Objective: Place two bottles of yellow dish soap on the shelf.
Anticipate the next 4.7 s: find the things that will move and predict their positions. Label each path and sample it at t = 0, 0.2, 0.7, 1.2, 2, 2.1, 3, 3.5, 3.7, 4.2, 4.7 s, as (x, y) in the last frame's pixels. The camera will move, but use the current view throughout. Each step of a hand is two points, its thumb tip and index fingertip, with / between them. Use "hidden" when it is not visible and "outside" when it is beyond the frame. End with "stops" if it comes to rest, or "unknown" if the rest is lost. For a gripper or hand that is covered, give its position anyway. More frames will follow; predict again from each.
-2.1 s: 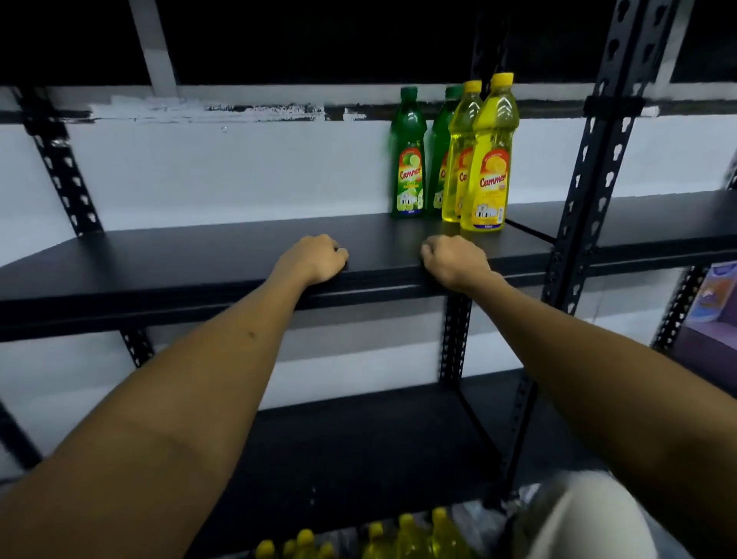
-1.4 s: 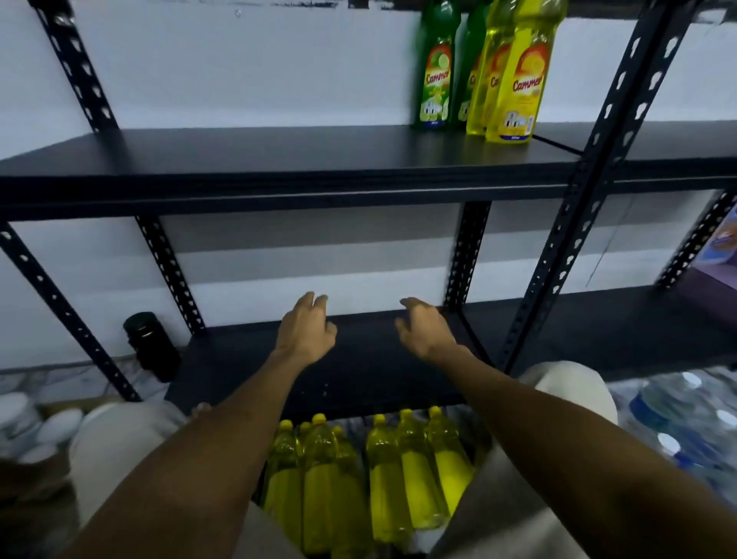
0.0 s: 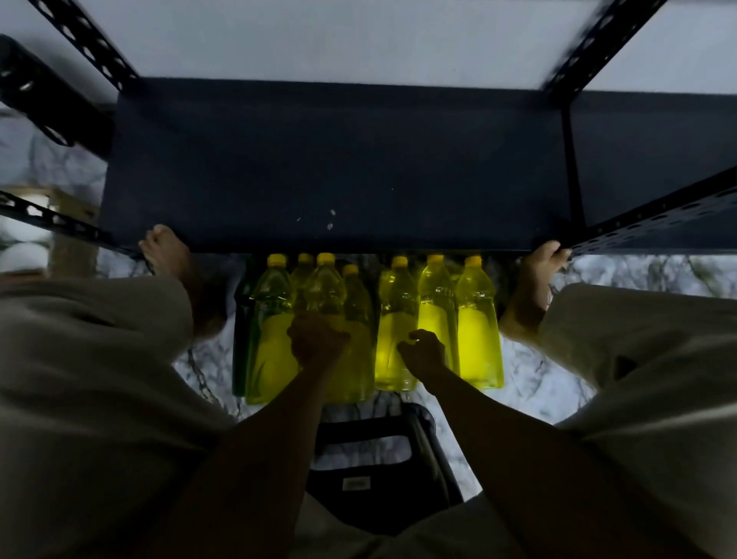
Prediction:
yellow dish soap bottle: (327, 311) (327, 311) (327, 311) (327, 324) (342, 332) (345, 331) (372, 199) (429, 104) outside hidden hidden
yellow dish soap bottle: (397, 324) (397, 324) (397, 324) (394, 323) (397, 329) (402, 327) (497, 200) hidden hidden hidden hidden
left hand: (351, 335)/(312, 322) (348, 334)/(314, 321) (352, 337)/(306, 320) (349, 336)/(306, 320) (360, 342)/(318, 323) (366, 345)/(323, 326) (424, 256)/(348, 212) (607, 210)/(445, 96) unknown
right hand: (399, 343)/(411, 334) (399, 343)/(415, 331) (394, 339)/(407, 327) (365, 338)/(414, 324) (381, 344)/(410, 329) (383, 346)/(412, 333) (467, 260)/(521, 225) unknown

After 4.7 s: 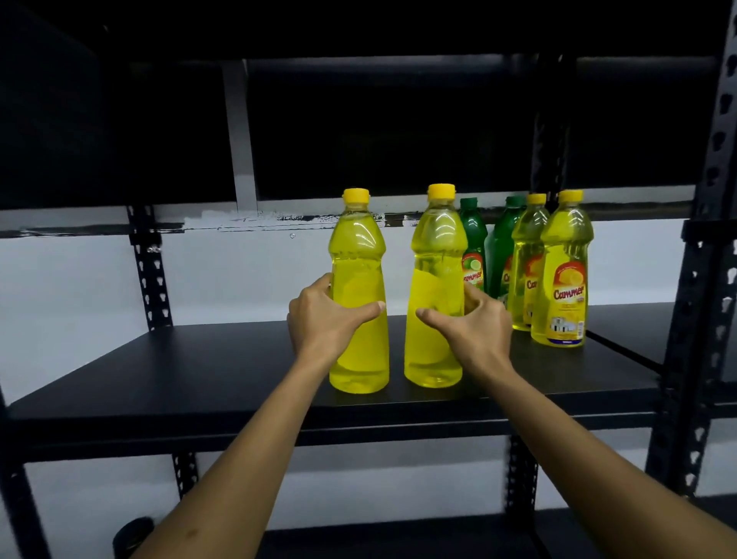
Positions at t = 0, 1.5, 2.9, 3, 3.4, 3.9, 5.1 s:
yellow dish soap bottle: (358, 293) (361, 284) (362, 283) (362, 283) (361, 284) (369, 280) (379, 272)
yellow dish soap bottle: (438, 288) (431, 283) (429, 281) (428, 281) (427, 283) (473, 277) (487, 267)
left hand: (385, 297)/(354, 291) (389, 346)/(330, 311) (371, 347)/(353, 330) (372, 347)/(350, 330) (372, 349)/(354, 335) (379, 339)/(365, 331) (389, 321)/(368, 315)
right hand: (420, 307)/(456, 280) (405, 346)/(451, 294) (431, 347)/(454, 306) (431, 346)/(447, 311) (416, 346)/(437, 317) (462, 336)/(482, 317) (481, 316)/(493, 305)

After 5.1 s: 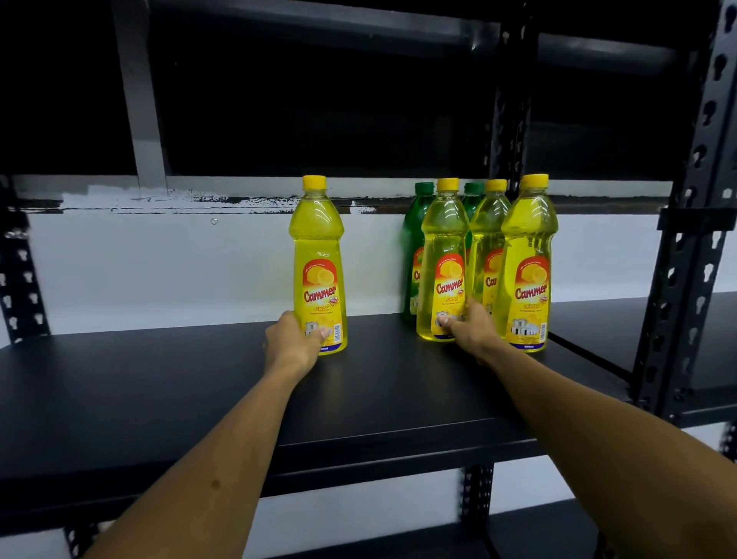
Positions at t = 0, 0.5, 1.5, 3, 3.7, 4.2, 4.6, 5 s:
yellow dish soap bottle: (319, 266) (319, 266) (320, 267) (376, 267) (460, 267) (467, 266) stops
left hand: (329, 325)/(306, 318) (328, 326)/(304, 318) (328, 331)/(307, 320) (262, 363)/(253, 373) (341, 359)/(329, 360) (341, 359)/(328, 358) (341, 359)/(328, 359) (339, 363)/(327, 369)
right hand: (437, 318)/(450, 305) (434, 315)/(446, 304) (432, 320)/(445, 321) (363, 338)/(385, 312) (445, 333)/(467, 317) (456, 331)/(481, 318) (454, 329)/(475, 323) (457, 332)/(486, 327)

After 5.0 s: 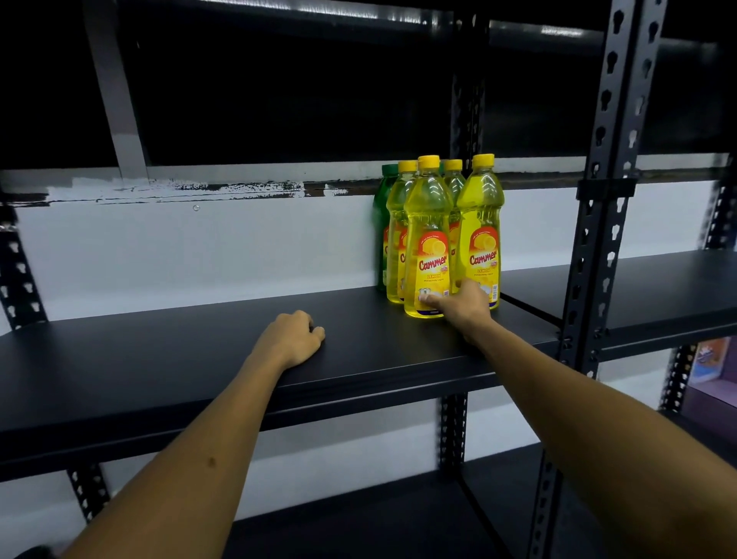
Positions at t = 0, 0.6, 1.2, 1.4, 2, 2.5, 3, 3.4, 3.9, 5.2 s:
yellow dish soap bottle: hidden hidden outside outside outside outside outside outside outside (271, 514)
yellow dish soap bottle: hidden hidden outside outside outside outside outside outside outside (357, 518)
left hand: (319, 326)/(309, 334) (297, 355)/(290, 383) outside outside outside outside outside outside outside (300, 538)/(268, 508)
right hand: (420, 295)/(445, 290) (417, 348)/(420, 367) outside outside outside outside outside outside outside outside/(369, 474)

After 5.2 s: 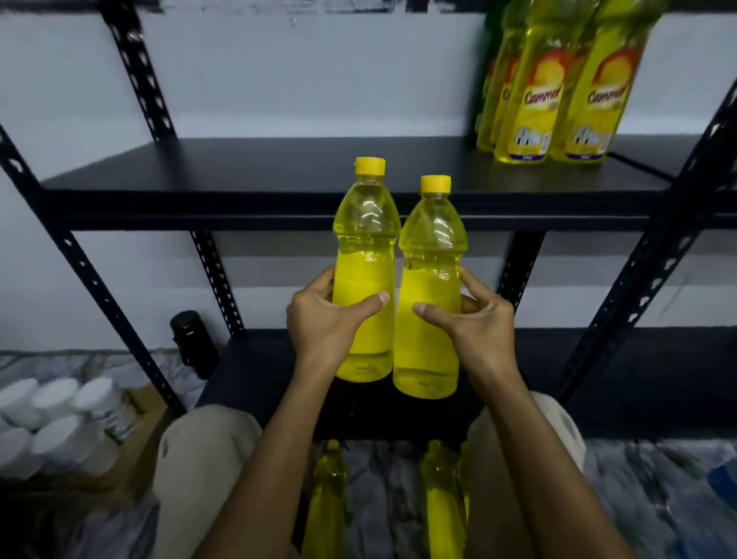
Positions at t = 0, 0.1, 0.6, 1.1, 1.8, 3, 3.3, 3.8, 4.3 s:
yellow dish soap bottle: (366, 272) (365, 245) (359, 68) (360, 53) (357, 70) (369, 67) (365, 71) (353, 69) (353, 69)
yellow dish soap bottle: (430, 288) (433, 264) (448, 95) (430, 67) (427, 68) (418, 67) (420, 68) (424, 64) (425, 70)
left hand: (386, 292)/(363, 271) (389, 266)/(363, 243) (390, 88)/(365, 70) (386, 58)/(362, 64) (386, 127)/(332, 96) (396, 132)/(368, 111) (375, 136)/(345, 114) (362, 139)/(345, 124) (371, 138)/(337, 119)
right hand: (417, 311)/(443, 265) (422, 285)/(448, 236) (434, 121)/(473, 55) (414, 75)/(457, 33) (407, 124)/(462, 84) (397, 121)/(441, 91) (411, 132)/(431, 104) (419, 129)/(425, 110) (413, 147)/(431, 120)

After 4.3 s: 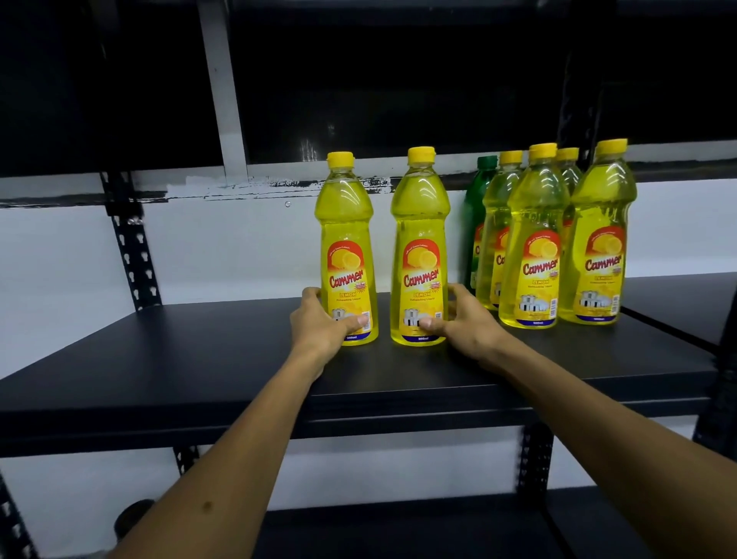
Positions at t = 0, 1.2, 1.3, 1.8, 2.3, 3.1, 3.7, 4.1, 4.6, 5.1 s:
yellow dish soap bottle: (419, 248) (430, 245) (431, 245) (441, 236) (442, 232) stops
left hand: (368, 314)/(330, 293) (372, 315)/(342, 297) (374, 313)/(345, 295) (371, 303)/(345, 284) (370, 299)/(346, 282) (370, 299)/(346, 282) (370, 299)/(346, 280) (369, 298)/(347, 280) (370, 298)/(347, 280) (364, 320)/(348, 295)
right hand: (415, 321)/(430, 289) (421, 313)/(441, 290) (424, 309)/(445, 288) (432, 293)/(452, 275) (434, 285)/(452, 269) (429, 282)/(444, 275) (432, 280)/(447, 273) (431, 281)/(447, 277) (435, 282)/(454, 269) (409, 288)/(428, 281)

